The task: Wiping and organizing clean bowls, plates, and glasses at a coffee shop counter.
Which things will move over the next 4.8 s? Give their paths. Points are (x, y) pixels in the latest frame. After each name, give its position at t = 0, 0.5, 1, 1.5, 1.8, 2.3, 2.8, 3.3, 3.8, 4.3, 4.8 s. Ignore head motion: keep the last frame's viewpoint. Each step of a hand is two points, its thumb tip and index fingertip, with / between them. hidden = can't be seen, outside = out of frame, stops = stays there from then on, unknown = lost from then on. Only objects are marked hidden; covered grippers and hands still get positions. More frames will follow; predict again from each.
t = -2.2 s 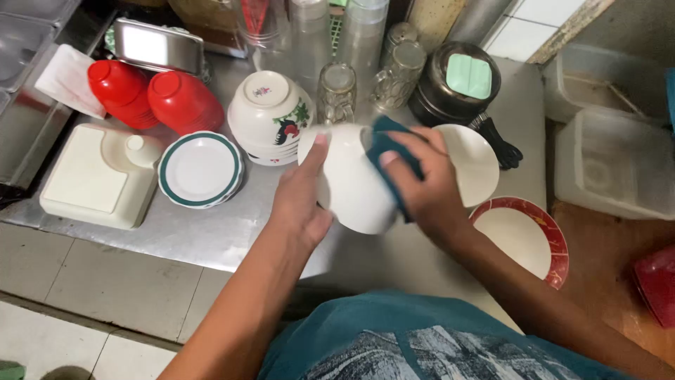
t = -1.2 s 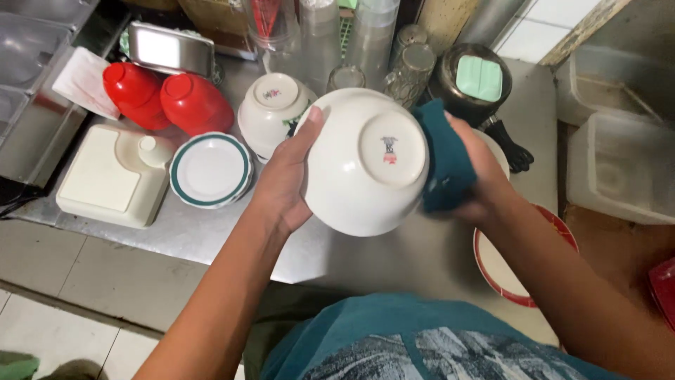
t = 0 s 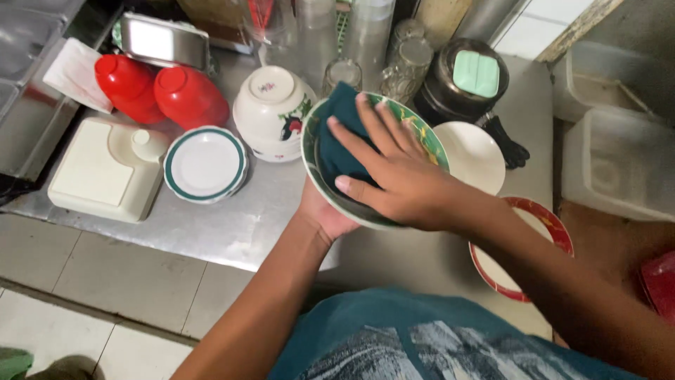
white bowl with green and gold rim: (374, 160) (381, 150) (386, 151) (393, 161) (372, 174) (380, 175) (371, 165) (370, 153) (367, 154) (366, 152) (382, 138)
dark teal wiping cloth: (344, 137) (347, 126) (341, 128) (345, 148) (376, 164) (375, 164) (363, 171) (369, 185) (397, 202) (490, 121) (441, 149)
left hand: (333, 134)/(380, 127) (332, 118)/(380, 113) (332, 115)/(369, 117) (341, 127)/(385, 127) (329, 141)/(377, 131) (329, 138)/(377, 140) (332, 127)/(381, 146) (326, 122)/(374, 130) (318, 121)/(374, 123) (311, 120)/(366, 115) (304, 105)/(379, 115)
right hand: (343, 184)/(335, 121) (346, 160)/(342, 103) (341, 160)/(336, 97) (359, 161)/(333, 108) (368, 201)/(357, 153) (376, 197)/(365, 143) (360, 204)/(358, 150) (373, 174)/(362, 162) (417, 150)/(365, 165) (544, 94)/(506, 98) (430, 131)/(430, 133)

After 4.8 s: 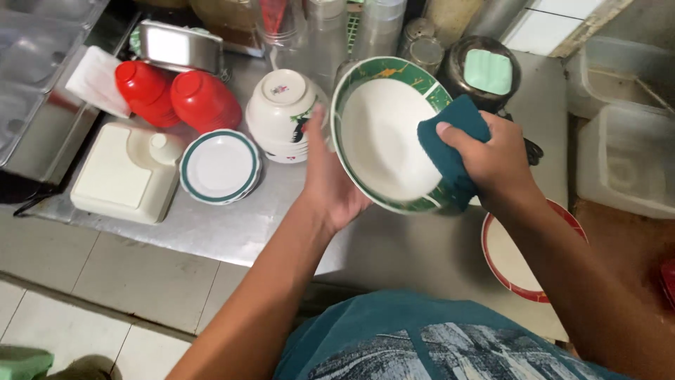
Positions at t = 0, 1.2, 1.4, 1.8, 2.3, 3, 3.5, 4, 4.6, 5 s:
white bowl with green and gold rim: (394, 135) (406, 168) (391, 186) (384, 158) (376, 193) (383, 193) (391, 170) (396, 156) (394, 149) (392, 201)
dark teal wiping cloth: (454, 146) (459, 180) (446, 194) (438, 187) (435, 197) (437, 192) (444, 192) (442, 199) (435, 201) (445, 200)
left hand: (317, 105)/(391, 113) (364, 187)/(367, 171) (355, 176)/(365, 166) (370, 191)/(338, 154) (338, 181)/(347, 174) (349, 177)/(357, 183) (350, 176)/(358, 162) (363, 173)/(362, 151) (374, 180)/(358, 140) (359, 179)/(365, 175)
right hand: (442, 127)/(441, 130) (442, 172)/(455, 162) (430, 184)/(439, 172) (428, 168)/(433, 165) (419, 187)/(424, 173) (422, 181)/(430, 162) (431, 177)/(448, 160) (433, 177)/(440, 167) (427, 178)/(433, 171) (429, 192)/(438, 176)

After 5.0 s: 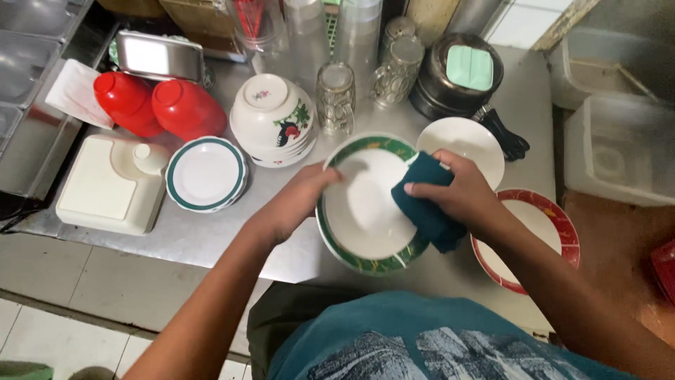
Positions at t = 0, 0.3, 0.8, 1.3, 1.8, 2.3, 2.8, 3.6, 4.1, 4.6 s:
white bowl with green and gold rim: (374, 204) (371, 166) (374, 165) (375, 187) (367, 187) (376, 161) (381, 169) (376, 160) (375, 166) (384, 164)
dark teal wiping cloth: (427, 201) (418, 215) (420, 204) (423, 199) (450, 150) (362, 182) (373, 201) (382, 191) (388, 196) (403, 200)
left hand: (338, 184)/(347, 179) (354, 202)/(341, 159) (347, 176)/(337, 138) (320, 154)/(346, 158) (322, 147)/(368, 151) (325, 139)/(365, 146) (337, 150)/(370, 152) (324, 135)/(363, 124) (330, 141)/(370, 126) (335, 133)/(381, 127)
right hand: (410, 193)/(420, 177) (405, 191)/(414, 189) (411, 183)/(416, 179) (408, 184)/(421, 170) (441, 131)/(451, 110) (359, 200)/(351, 156) (363, 202)/(358, 173) (379, 213)/(362, 176) (391, 205)/(384, 171) (398, 206)/(365, 177)

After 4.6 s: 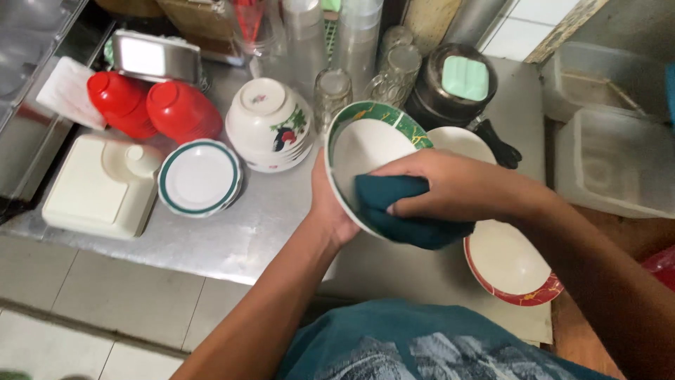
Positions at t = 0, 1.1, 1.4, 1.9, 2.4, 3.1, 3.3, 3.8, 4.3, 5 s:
white bowl with green and gold rim: (382, 171) (376, 159) (392, 152) (399, 151) (396, 152) (373, 158) (389, 157) (393, 157) (364, 164) (338, 157)
dark teal wiping cloth: (401, 208) (392, 187) (362, 156) (359, 147) (383, 152) (390, 185) (371, 186) (448, 162) (451, 160) (401, 173)
left hand: (333, 139)/(380, 134) (320, 129)/(366, 123) (336, 130)/(385, 117) (342, 127)/(382, 113) (341, 125)/(379, 120) (322, 136)/(373, 127) (339, 139)/(368, 136) (330, 128)/(352, 135) (307, 140)/(336, 132) (323, 131)/(339, 133)
right hand: (396, 214)/(363, 184) (392, 185)/(382, 151) (360, 158)/(336, 113) (358, 153)/(342, 91) (384, 156)/(376, 102) (388, 190)/(406, 178) (354, 170)/(344, 165) (429, 153)/(413, 149) (431, 151)/(457, 133) (388, 158)/(387, 141)

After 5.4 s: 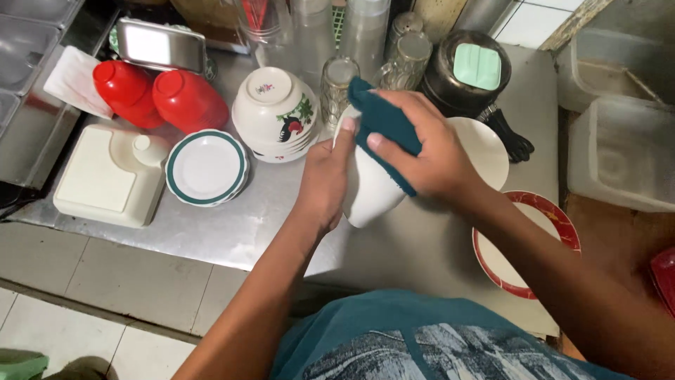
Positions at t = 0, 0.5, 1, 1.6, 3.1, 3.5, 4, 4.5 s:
white bowl with green and gold rim: (371, 169) (380, 168) (382, 182) (376, 163) (369, 177) (357, 171) (365, 192) (382, 192)
dark teal wiping cloth: (384, 129) (404, 120) (389, 136) (425, 123) (433, 137) (362, 164) (346, 170) (395, 135)
left hand: (347, 123)/(374, 147) (358, 115)/(383, 160) (368, 125)/(373, 176) (351, 119)/(378, 137) (322, 140)/(352, 136) (304, 138)/(344, 134) (346, 148)/(374, 153) (380, 170)/(389, 179)
right hand: (374, 139)/(375, 95) (393, 109)/(391, 108) (371, 149)/(383, 108) (426, 109)/(412, 101) (433, 124)/(419, 114) (357, 195)/(350, 148) (351, 186)/(331, 144) (386, 129)/(380, 113)

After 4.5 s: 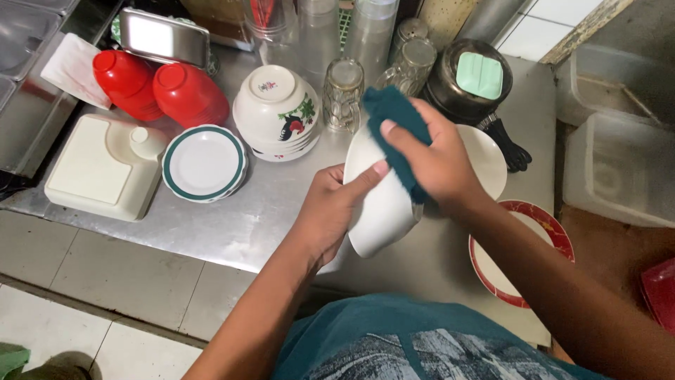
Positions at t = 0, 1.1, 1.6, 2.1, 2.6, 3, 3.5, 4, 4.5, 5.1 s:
white bowl with green and gold rim: (382, 190) (353, 154) (385, 143) (417, 170) (375, 166) (374, 161) (379, 151) (367, 149) (363, 137) (356, 130)
dark teal wiping cloth: (397, 134) (410, 163) (431, 199) (443, 174) (455, 151) (376, 124) (351, 178) (350, 188) (337, 166) (340, 187)
left hand: (381, 168)/(389, 178) (337, 125)/(356, 127) (422, 189)/(408, 188) (340, 99)/(349, 98) (319, 150)/(358, 142) (307, 126)/(370, 123) (314, 120)/(369, 112) (300, 120)/(354, 118) (294, 121)/(340, 115) (305, 136)/(340, 133)
right hand: (388, 128)/(382, 112) (397, 156)/(401, 135) (445, 140)/(387, 142) (436, 179)/(400, 169) (451, 116)/(429, 125) (368, 148)/(372, 87) (360, 175)/(334, 152) (356, 187)/(330, 158) (345, 183)/(324, 145) (338, 235)/(316, 156)

